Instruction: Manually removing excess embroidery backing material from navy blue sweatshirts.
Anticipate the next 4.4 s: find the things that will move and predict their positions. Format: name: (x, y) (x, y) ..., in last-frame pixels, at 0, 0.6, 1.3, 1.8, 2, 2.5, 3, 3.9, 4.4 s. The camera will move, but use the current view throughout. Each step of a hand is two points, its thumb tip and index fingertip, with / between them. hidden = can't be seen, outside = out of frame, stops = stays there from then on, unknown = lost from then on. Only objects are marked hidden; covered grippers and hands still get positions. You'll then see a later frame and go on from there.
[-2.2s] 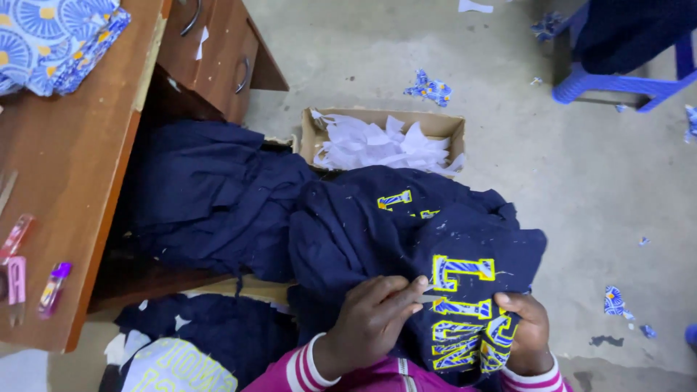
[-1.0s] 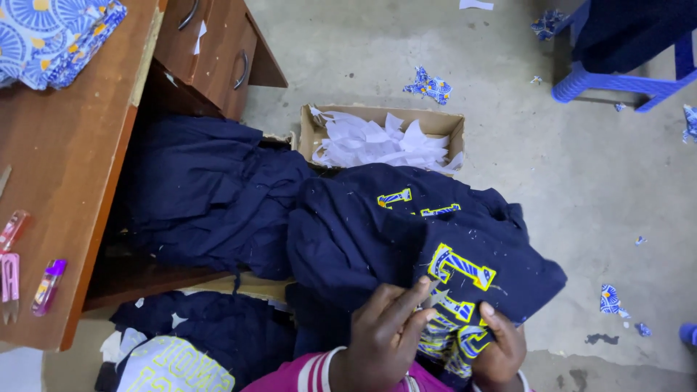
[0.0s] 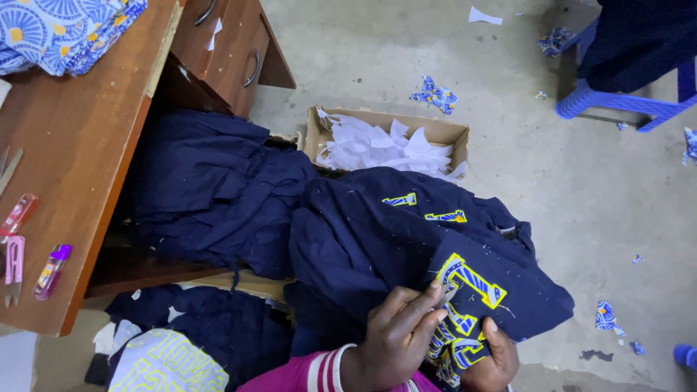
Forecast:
small metal thread snips: (444, 294) (445, 297) (446, 297) (445, 293) (432, 292) (431, 288) (431, 292) stops
left hand: (441, 310)/(438, 287) (438, 312)/(438, 288) (439, 309)/(439, 287) (431, 305)/(437, 282) (422, 298)/(425, 275) (423, 300)/(430, 282) (427, 306)/(425, 280) stops
right hand: (491, 320)/(482, 291) (493, 323)/(484, 293) (493, 321)/(472, 291) (499, 315)/(476, 286) (507, 304)/(482, 277) (510, 316)/(473, 290) (502, 327)/(462, 303) (496, 329)/(449, 310) (498, 330)/(452, 310)

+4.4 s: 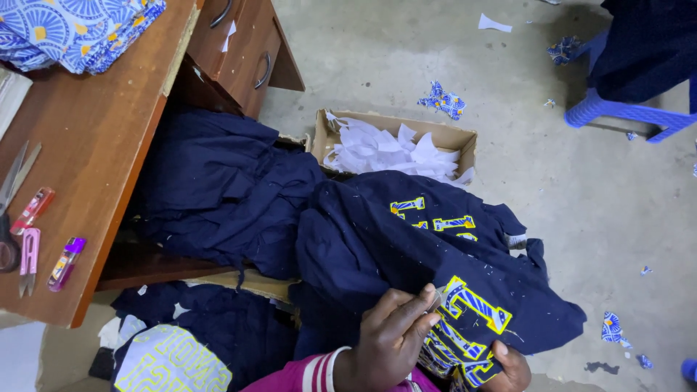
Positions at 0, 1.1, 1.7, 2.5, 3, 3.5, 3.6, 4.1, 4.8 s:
navy sweatshirt with yellow-edged LIONS lettering: (470, 297) (467, 274) (463, 278) (466, 279) (463, 287) (466, 290) (465, 286) (461, 280) (465, 273)
small metal thread snips: (436, 299) (452, 302) (466, 307) (459, 298) (454, 288) (457, 290) (454, 281) (438, 292) (444, 318)
left hand: (434, 314)/(428, 287) (449, 317)/(453, 291) (462, 320)/(460, 295) (447, 308)/(456, 288) (444, 295)/(453, 274) (440, 291)/(456, 280) (440, 289)/(454, 275) (431, 308)/(437, 282) (430, 333)/(443, 311)
right hand: (502, 338)/(456, 316) (472, 322)/(481, 299) (462, 312)/(495, 284) (483, 315)/(497, 285) (486, 331)/(474, 291) (492, 334)/(469, 295) (495, 324)/(475, 287) (464, 348)/(455, 303) (476, 314)/(469, 284)

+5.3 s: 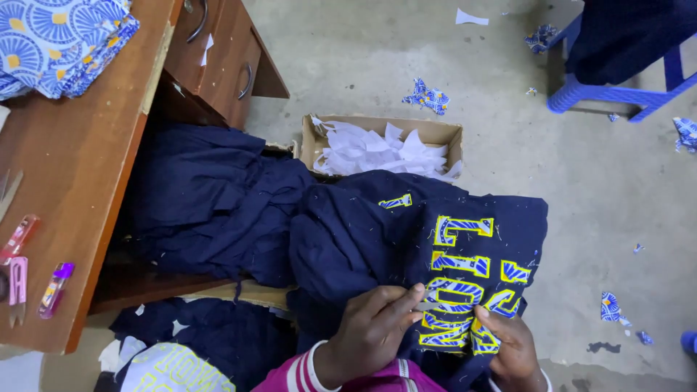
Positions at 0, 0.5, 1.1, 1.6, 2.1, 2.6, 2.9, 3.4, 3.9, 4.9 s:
small metal thread snips: (426, 301) (420, 303) (418, 298) (420, 294) (427, 306) (424, 304) (425, 301) (423, 297) (426, 301) (432, 317)
left hand: (418, 313)/(420, 289) (405, 307)/(405, 282) (401, 307)/(409, 290) (405, 304)/(416, 287) (407, 311)/(420, 295) (406, 311)/(420, 296) (406, 309)/(420, 295) (409, 306)/(421, 291) (417, 312)/(424, 288) (425, 337)/(427, 312)
right hand: (475, 307)/(461, 277) (488, 296)/(470, 270) (489, 299)/(470, 276) (491, 296)/(475, 266) (487, 289)/(466, 267) (486, 288)/(466, 268) (486, 286)/(466, 264) (489, 285)/(468, 263) (492, 271)/(463, 247) (477, 311)/(465, 287)

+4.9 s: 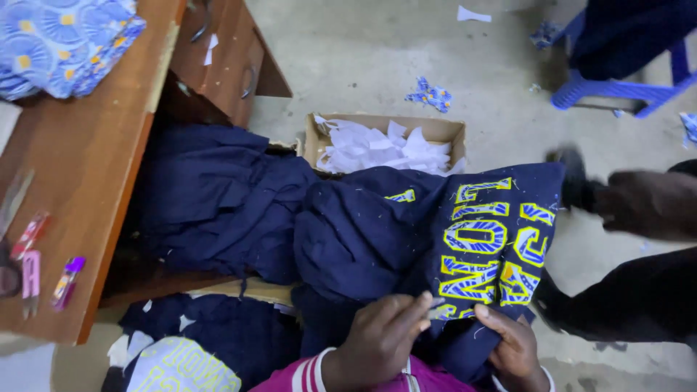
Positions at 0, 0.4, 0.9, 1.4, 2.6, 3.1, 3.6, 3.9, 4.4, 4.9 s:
navy sweatshirt with yellow-edged LIONS lettering: (466, 248) (467, 250) (465, 251) (456, 246) (450, 246) stops
small metal thread snips: (433, 306) (427, 293) (427, 291) (431, 295) (438, 296) (429, 297) (431, 300) (395, 288) (376, 284) (413, 289)
left hand: (426, 325)/(428, 301) (417, 307)/(419, 281) (417, 305)/(423, 279) (422, 304)/(424, 279) (423, 303)/(434, 291) (420, 310)/(427, 286) (423, 311)/(430, 288) (428, 295)/(415, 265) (407, 275)/(408, 269) (417, 305)/(416, 276)
right hand: (478, 303)/(467, 280) (470, 312)/(466, 299) (472, 310)/(467, 291) (453, 302)/(451, 273) (457, 289)/(452, 269) (474, 301)/(469, 282) (468, 292)/(464, 264) (491, 276)/(461, 262) (490, 287)/(454, 258) (468, 293)/(462, 262)

